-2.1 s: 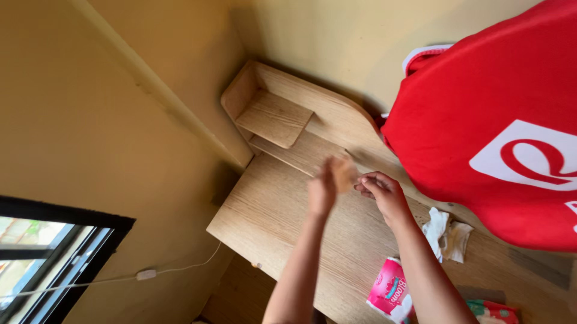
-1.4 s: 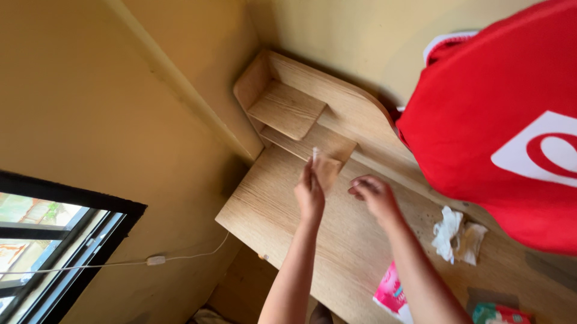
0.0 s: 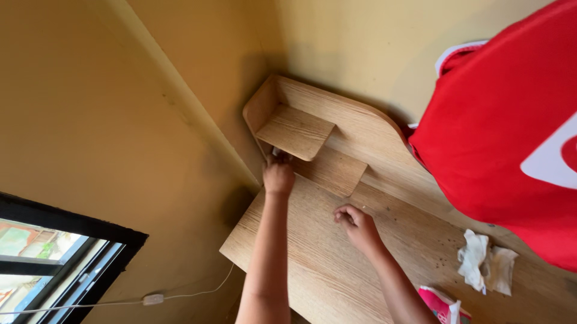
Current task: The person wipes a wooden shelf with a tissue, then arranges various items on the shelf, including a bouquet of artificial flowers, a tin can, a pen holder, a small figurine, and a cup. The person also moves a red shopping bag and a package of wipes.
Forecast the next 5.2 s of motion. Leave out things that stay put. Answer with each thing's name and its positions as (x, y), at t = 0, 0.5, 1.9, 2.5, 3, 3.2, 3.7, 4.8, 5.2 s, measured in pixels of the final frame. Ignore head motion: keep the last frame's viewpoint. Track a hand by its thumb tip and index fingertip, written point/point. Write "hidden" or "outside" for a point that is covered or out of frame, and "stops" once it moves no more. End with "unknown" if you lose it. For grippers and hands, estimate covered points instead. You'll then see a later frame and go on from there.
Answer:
white cleaning wipe: (276, 152) (338, 146) (385, 103) (301, 88) (286, 114) (280, 124) (281, 108) (249, 231) (304, 199)
left hand: (286, 164)/(291, 155) (345, 167)/(343, 148) (369, 122)/(377, 105) (290, 100)/(293, 88) (251, 116)/(248, 117) (278, 137)/(274, 133) (298, 115)/(301, 105) (269, 233)/(253, 224) (332, 197)/(326, 185)
right hand: (336, 215)/(333, 214) (374, 200)/(370, 199) (373, 133)/(374, 115) (304, 115)/(301, 103) (301, 117)/(300, 108) (304, 122)/(303, 114) (330, 139)/(328, 133) (301, 264)/(300, 258) (342, 279)/(341, 272)

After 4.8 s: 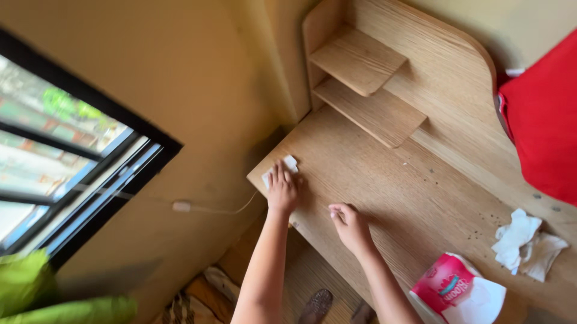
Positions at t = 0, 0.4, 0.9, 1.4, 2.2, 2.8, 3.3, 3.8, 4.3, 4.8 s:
white cleaning wipe: (281, 170) (341, 150) (451, 212) (430, 183) (467, 208) (528, 226) (525, 241) stops
left hand: (299, 178)/(283, 166) (372, 154)/(368, 140) (431, 207)/(427, 187) (430, 197)/(427, 184) (466, 221)/(463, 208) (526, 239)/(528, 230) (541, 293)/(547, 287) outside outside outside/(487, 317)
right hand: (332, 212)/(331, 206) (374, 234)/(373, 228) (462, 301)/(459, 292) outside outside outside outside outside outside outside

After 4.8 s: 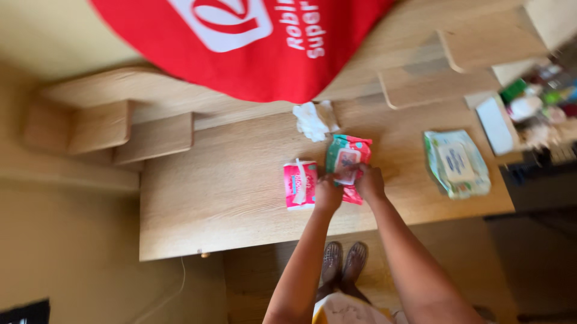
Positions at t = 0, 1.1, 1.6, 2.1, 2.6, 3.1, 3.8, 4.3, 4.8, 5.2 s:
red and green wipes pack: (348, 167) (472, 143) (481, 162) stops
white paper tissue: hidden hidden hidden (334, 170) (357, 160) (363, 160) (353, 166) (324, 122) (320, 125) (307, 122)
white paper tissue: hidden hidden hidden hidden (318, 174) (312, 162) (335, 156) (317, 124) hidden hidden
left hand: (339, 184)/(337, 176) (412, 161)/(411, 165) (357, 161)/(350, 156) (336, 182)/(333, 173) (342, 179)/(327, 170) (313, 168)/(313, 164) (327, 157)/(325, 157) (309, 133)/(308, 135) (290, 144)/(285, 142) (289, 147)/(285, 146)
right hand: (358, 175)/(349, 166) (470, 145)/(474, 136) (405, 170)/(400, 167) (348, 176)/(343, 162) (362, 161)/(367, 147) (364, 162)/(372, 146) (373, 147)/(349, 149) (343, 117)/(347, 101) (304, 138)/(303, 125) (305, 136)/(302, 131)

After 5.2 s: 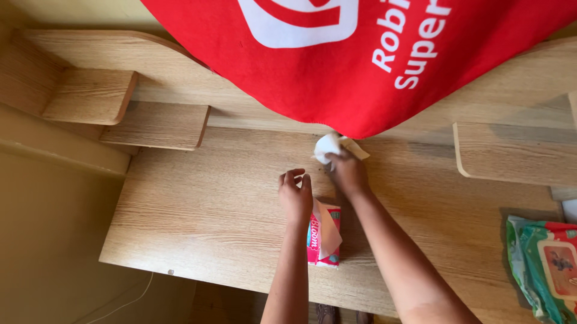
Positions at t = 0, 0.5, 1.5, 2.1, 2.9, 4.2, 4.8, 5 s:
white paper tissue: (335, 148) (375, 160) (325, 145) (339, 166) (377, 186) (373, 191) stops
white paper tissue: (326, 229) (326, 229) (326, 229) (326, 229) (317, 208) (314, 177) (330, 146) (337, 153)
left hand: (306, 176)/(302, 172) (326, 178)/(324, 173) (297, 180)/(297, 175) (307, 187)/(307, 184) (324, 217)/(311, 215) (294, 192)/(282, 181) (313, 186)/(307, 179) (321, 184)/(316, 178)
right hand: (329, 165)/(327, 157) (374, 171)/(373, 159) (314, 161)/(308, 143) (336, 186)/(319, 174) (355, 201)/(345, 187) (330, 195)/(322, 174) (343, 159)/(333, 156) (362, 164)/(350, 158)

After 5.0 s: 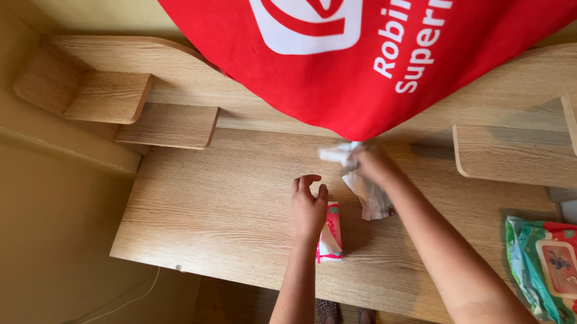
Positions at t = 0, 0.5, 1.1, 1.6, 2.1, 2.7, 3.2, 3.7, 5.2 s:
white paper tissue: (370, 193) (370, 193) (376, 188) (368, 188) (371, 190) (384, 191) (390, 181) (381, 172) (383, 196)
white paper tissue: (338, 154) (345, 163) (357, 171) (355, 169) hidden hidden hidden hidden hidden
white paper tissue: (328, 240) (328, 240) (328, 240) (328, 240) (328, 240) (338, 218) (347, 201) (395, 199) hidden
left hand: (322, 185)/(317, 178) (330, 189)/(327, 183) (364, 196)/(361, 183) (366, 199)/(357, 170) (364, 198)/(361, 191) (327, 223)/(315, 216) (328, 187)/(332, 181) (360, 197)/(343, 183) (392, 213)/(363, 170)
right hand: (362, 165)/(351, 159) (363, 166)/(353, 165) (364, 191)/(357, 177) (376, 204)/(363, 170) (379, 205)/(373, 182) (368, 213)/(379, 174) (372, 204)/(378, 176) (371, 219)/(368, 184) (398, 191)/(375, 188)

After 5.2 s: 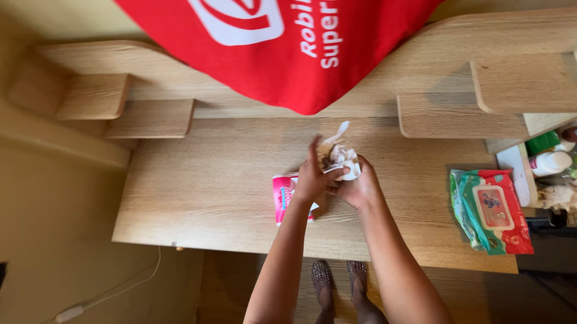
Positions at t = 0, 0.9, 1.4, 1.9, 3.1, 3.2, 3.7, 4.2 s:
pink Bloom tissue pack: (292, 198) (292, 198) (292, 198) (292, 198) (280, 199) (276, 205) (269, 198) (269, 198)
white paper tissue: (338, 159) (270, 171) (306, 171) (308, 165) (303, 173) (290, 174) (296, 162) (294, 163)
white paper tissue: hidden (350, 154) (352, 205) hidden (356, 168) (360, 157) (340, 133) (316, 132)
left hand: (346, 172)/(320, 138) (271, 174)/(267, 169) (305, 175)/(300, 169) (306, 169)/(302, 163) (301, 180)/(295, 173) (288, 178)/(282, 172) (294, 164)/(288, 160) (293, 166)/(287, 161)
right hand: (352, 154)/(333, 153) (379, 155)/(382, 153) (338, 208)/(344, 197) (346, 166)/(343, 157) (357, 164)/(359, 155) (361, 158)/(361, 147) (345, 138)/(340, 138) (322, 133)/(311, 125)

